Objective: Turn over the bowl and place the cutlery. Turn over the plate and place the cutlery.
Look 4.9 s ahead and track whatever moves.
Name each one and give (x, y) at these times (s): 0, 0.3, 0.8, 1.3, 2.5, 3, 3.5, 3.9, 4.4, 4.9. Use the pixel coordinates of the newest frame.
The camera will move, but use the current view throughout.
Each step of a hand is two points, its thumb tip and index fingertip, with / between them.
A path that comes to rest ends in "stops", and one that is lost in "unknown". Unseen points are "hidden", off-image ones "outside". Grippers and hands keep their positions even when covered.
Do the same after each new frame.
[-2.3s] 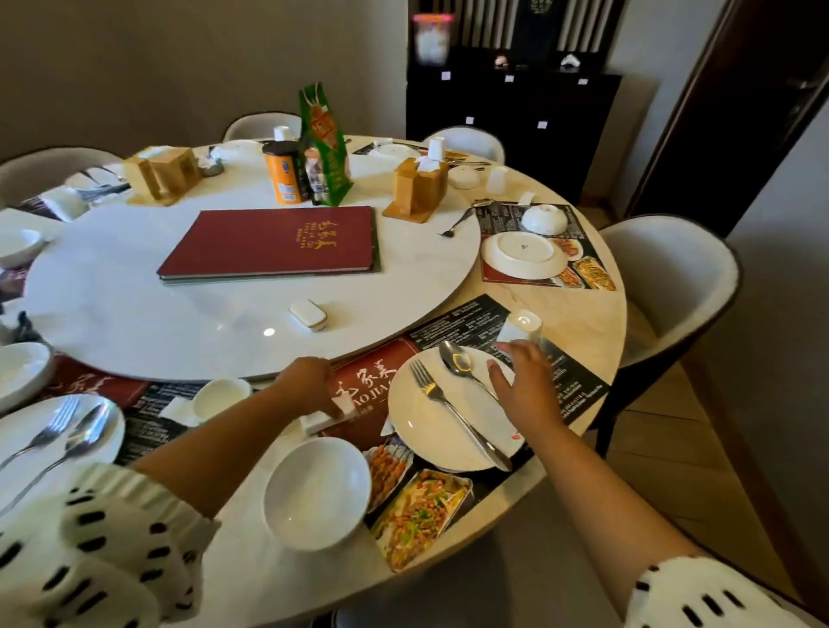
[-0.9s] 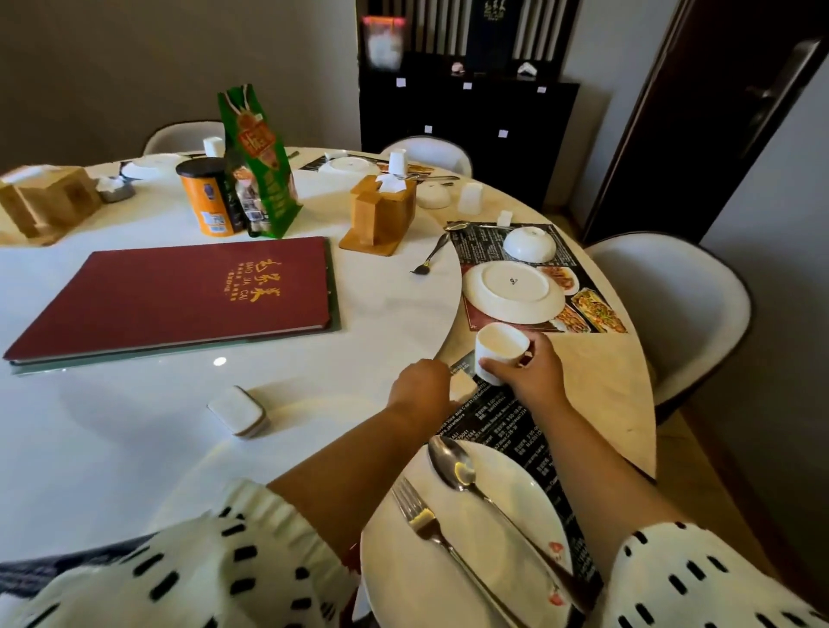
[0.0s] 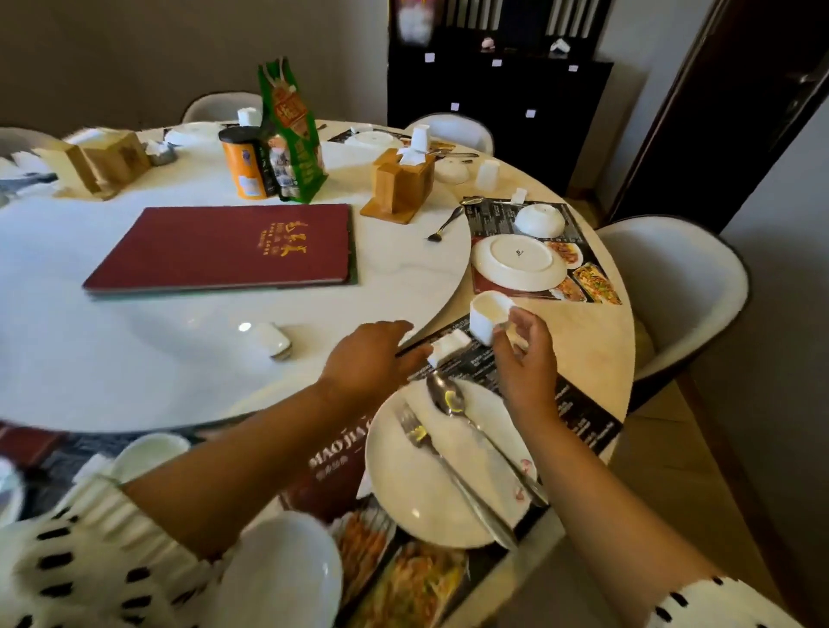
white bowl: (275, 576) (275, 576) (287, 561) (297, 458) (289, 447) stops
left hand: (432, 341)/(414, 317) (286, 509)/(266, 460) outside/(208, 592) (251, 513)/(237, 481) outside outside outside outside outside outside/(763, 310)
right hand: (496, 327)/(511, 310) (415, 481)/(412, 449) outside/(355, 581) outside/(365, 592) outside outside outside outside outside (801, 310)/(760, 281)

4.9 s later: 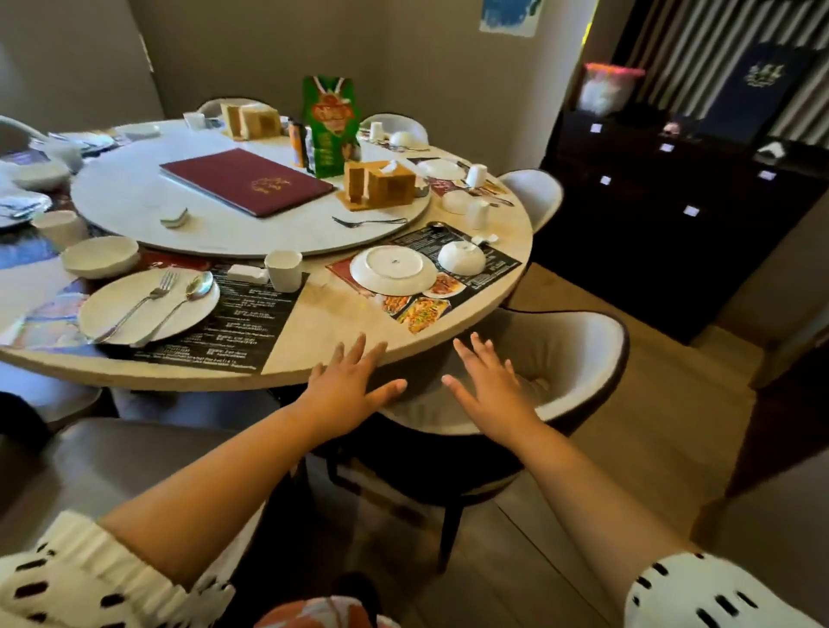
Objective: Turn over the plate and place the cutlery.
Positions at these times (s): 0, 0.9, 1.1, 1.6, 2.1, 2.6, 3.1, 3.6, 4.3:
white plate with red logo: (392, 269) (391, 270) (390, 269) (393, 269) (407, 227) (401, 285) stops
white bowl: (461, 256) (461, 256) (461, 256) (461, 256) (461, 256) (461, 256) (461, 256) (457, 255) (450, 238)
left hand: (404, 381)/(387, 337) (357, 248)/(354, 259) (355, 257)/(356, 264) (364, 262)/(359, 268) (351, 222)/(356, 245) (364, 259)/(361, 266) (371, 262)/(360, 266) (453, 225)/(449, 227) (441, 197)/(432, 222)
right hand: (446, 372)/(455, 336) (393, 263)/(401, 247) (391, 264)/(399, 249) (401, 257)/(399, 245) (431, 206)/(425, 209) (432, 268)/(441, 271) (436, 257)/(450, 268) (450, 270)/(462, 230) (470, 213)/(461, 228)

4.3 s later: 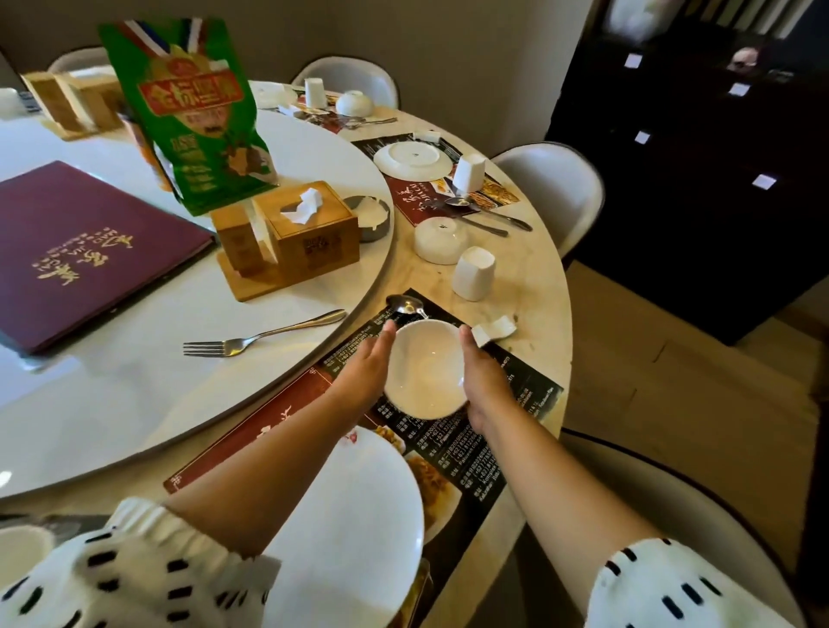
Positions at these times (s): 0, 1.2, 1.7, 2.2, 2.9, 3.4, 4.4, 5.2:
white plate with red logo: (330, 533) (330, 533) (330, 533) (330, 533) (330, 533) (330, 533) (328, 524) (348, 507)
white bowl: (426, 369) (401, 357) (401, 357) (401, 357) (401, 357) (401, 357) (401, 357) (407, 352)
metal fork: (264, 334) (274, 330) (270, 331) (257, 335) (288, 554) (261, 547) (372, 456) (372, 456)
metal spoon: (412, 308) (421, 304) (432, 302) (429, 362) (366, 486) (431, 421) stops
left hand: (399, 315)/(391, 332) (283, 328)/(287, 337) (276, 331)/(283, 333) (266, 330)/(274, 340) (281, 554)/(289, 561) (278, 558)/(270, 557) (302, 549)/(278, 553) (274, 604)/(263, 597)
right hand: (465, 324)/(447, 342) (430, 317)/(432, 320) (437, 314)/(440, 314) (420, 356)/(420, 354) (344, 499)/(352, 492) (364, 474)/(373, 472) (411, 484)/(405, 463) (432, 363)/(429, 353)

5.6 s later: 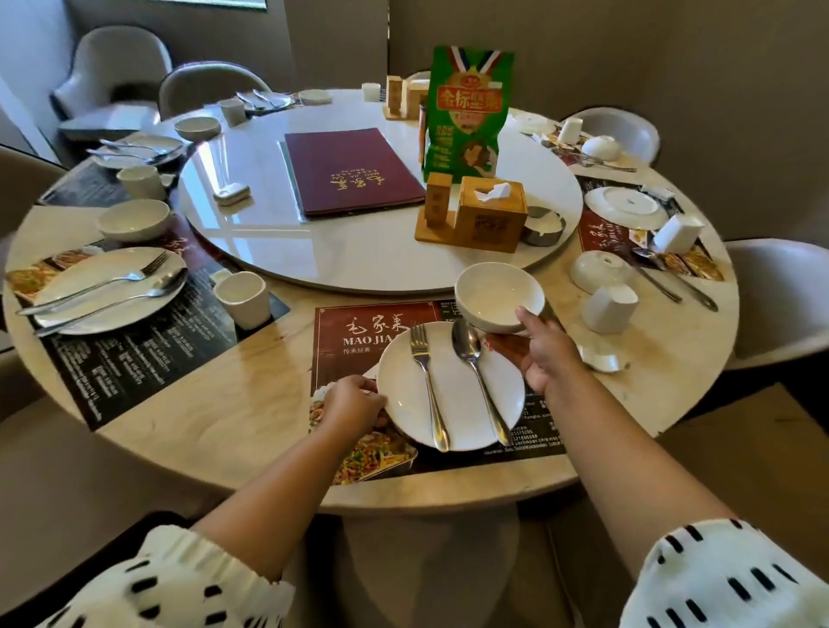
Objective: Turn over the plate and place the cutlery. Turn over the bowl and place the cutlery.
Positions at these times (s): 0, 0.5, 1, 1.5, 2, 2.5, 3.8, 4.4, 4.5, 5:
white bowl: (499, 297) (357, 309) (345, 314) stops
white ceramic chopstick rest: (598, 359) (598, 359) (598, 359) (598, 359) (598, 359) (598, 359) (586, 369) (515, 291) (514, 295) (486, 317)
white teacup: (609, 308) (609, 308) (609, 308) (609, 308) (609, 308) (609, 308) (617, 321) (569, 268) (569, 272) (566, 281)
left hand: (384, 397)/(381, 391) (303, 362)/(293, 357) (261, 362)/(253, 351) (387, 386)/(374, 363) (675, 531)/(621, 470) (706, 458)/(662, 406) (585, 354)/(586, 344) (542, 292)/(528, 271) (540, 296)/(526, 273) (512, 315)/(492, 294)
right hand: (513, 310)/(518, 311) (365, 326)/(379, 323) (352, 324)/(367, 333) (459, 353)/(450, 360) (707, 490)/(689, 460) (736, 419)/(718, 392) (618, 321)/(593, 298) (581, 261)/(560, 250) (580, 265)/(559, 250) (578, 280)/(556, 257)

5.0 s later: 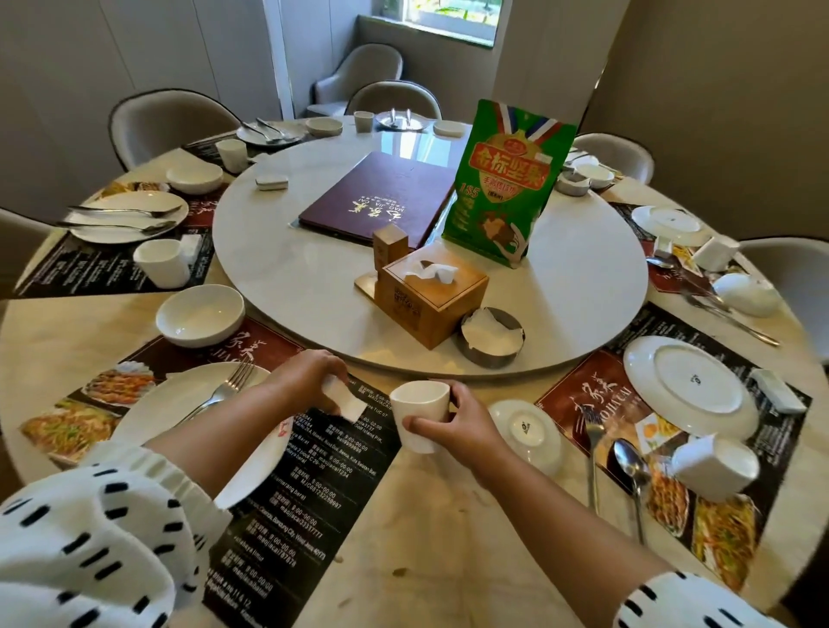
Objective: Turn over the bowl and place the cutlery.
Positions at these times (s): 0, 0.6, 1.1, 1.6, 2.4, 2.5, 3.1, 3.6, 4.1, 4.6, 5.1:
white teacup: (420, 414) (400, 398) (384, 403) stops
white bowl: (525, 436) (525, 436) (525, 436) (525, 436) (513, 430) (523, 419) (477, 499) stops
white teacup: (714, 466) (714, 466) (714, 466) (714, 466) (714, 466) (714, 466) (714, 466) (714, 466) (697, 468) (722, 457) (719, 495)
left hand: (339, 411)/(348, 377) (331, 399)/(343, 364) (329, 394)/(331, 357) (468, 474)/(475, 428) (504, 390)/(496, 392) (490, 376)/(511, 384) (449, 460)/(446, 455) (442, 456)/(435, 455) (621, 463)/(600, 411) (680, 500)/(637, 442) (684, 534)/(644, 467)
right hand: (404, 419)/(431, 379) (380, 420)/(408, 372) (364, 433)/(397, 372) (499, 496)/(515, 449) (513, 463)/(514, 392) (534, 421)/(517, 400) (522, 447)/(501, 462) (513, 446)/(491, 461) (686, 490)/(697, 442) (718, 475)/(728, 437) (697, 519)/(735, 473)

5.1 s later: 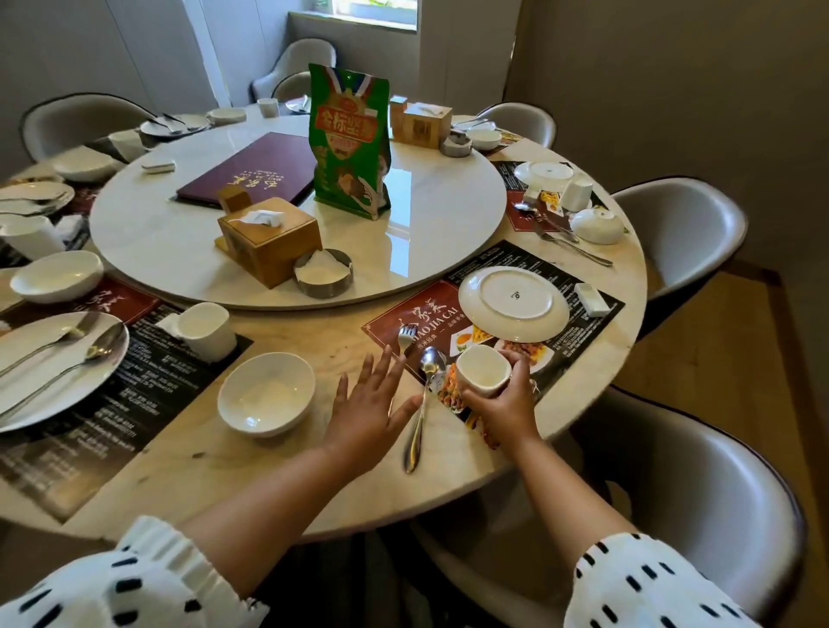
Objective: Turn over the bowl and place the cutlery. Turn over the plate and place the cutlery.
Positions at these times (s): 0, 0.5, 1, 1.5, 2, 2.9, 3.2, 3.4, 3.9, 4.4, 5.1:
white ceramic chopstick rest: (592, 299) (592, 299) (592, 299) (592, 299) (576, 314) (589, 275) (595, 271) stops
white plate with red logo: (513, 303) (513, 303) (513, 303) (513, 303) (513, 303) (515, 304) (516, 303) (511, 306) (530, 290) (517, 295) (504, 327)
left hand: (418, 394)/(404, 350) (478, 426)/(461, 370) (666, 426)/(617, 381) (655, 401)/(609, 361) (575, 321)/(521, 313) (516, 303)/(491, 319) (504, 303)/(488, 315) (500, 303)/(490, 315) (500, 297)/(505, 295) (514, 322)/(509, 326) (493, 326)/(471, 340)
right hand: (459, 392)/(495, 353) (533, 402)/(548, 364) (661, 428)/(641, 384) (647, 356)/(634, 336) (567, 294)/(570, 280) (593, 286)/(592, 266) (557, 293)/(535, 263) (539, 310)/(512, 278) (591, 288)/(563, 267) (557, 239)/(548, 245) (545, 297)/(550, 310)

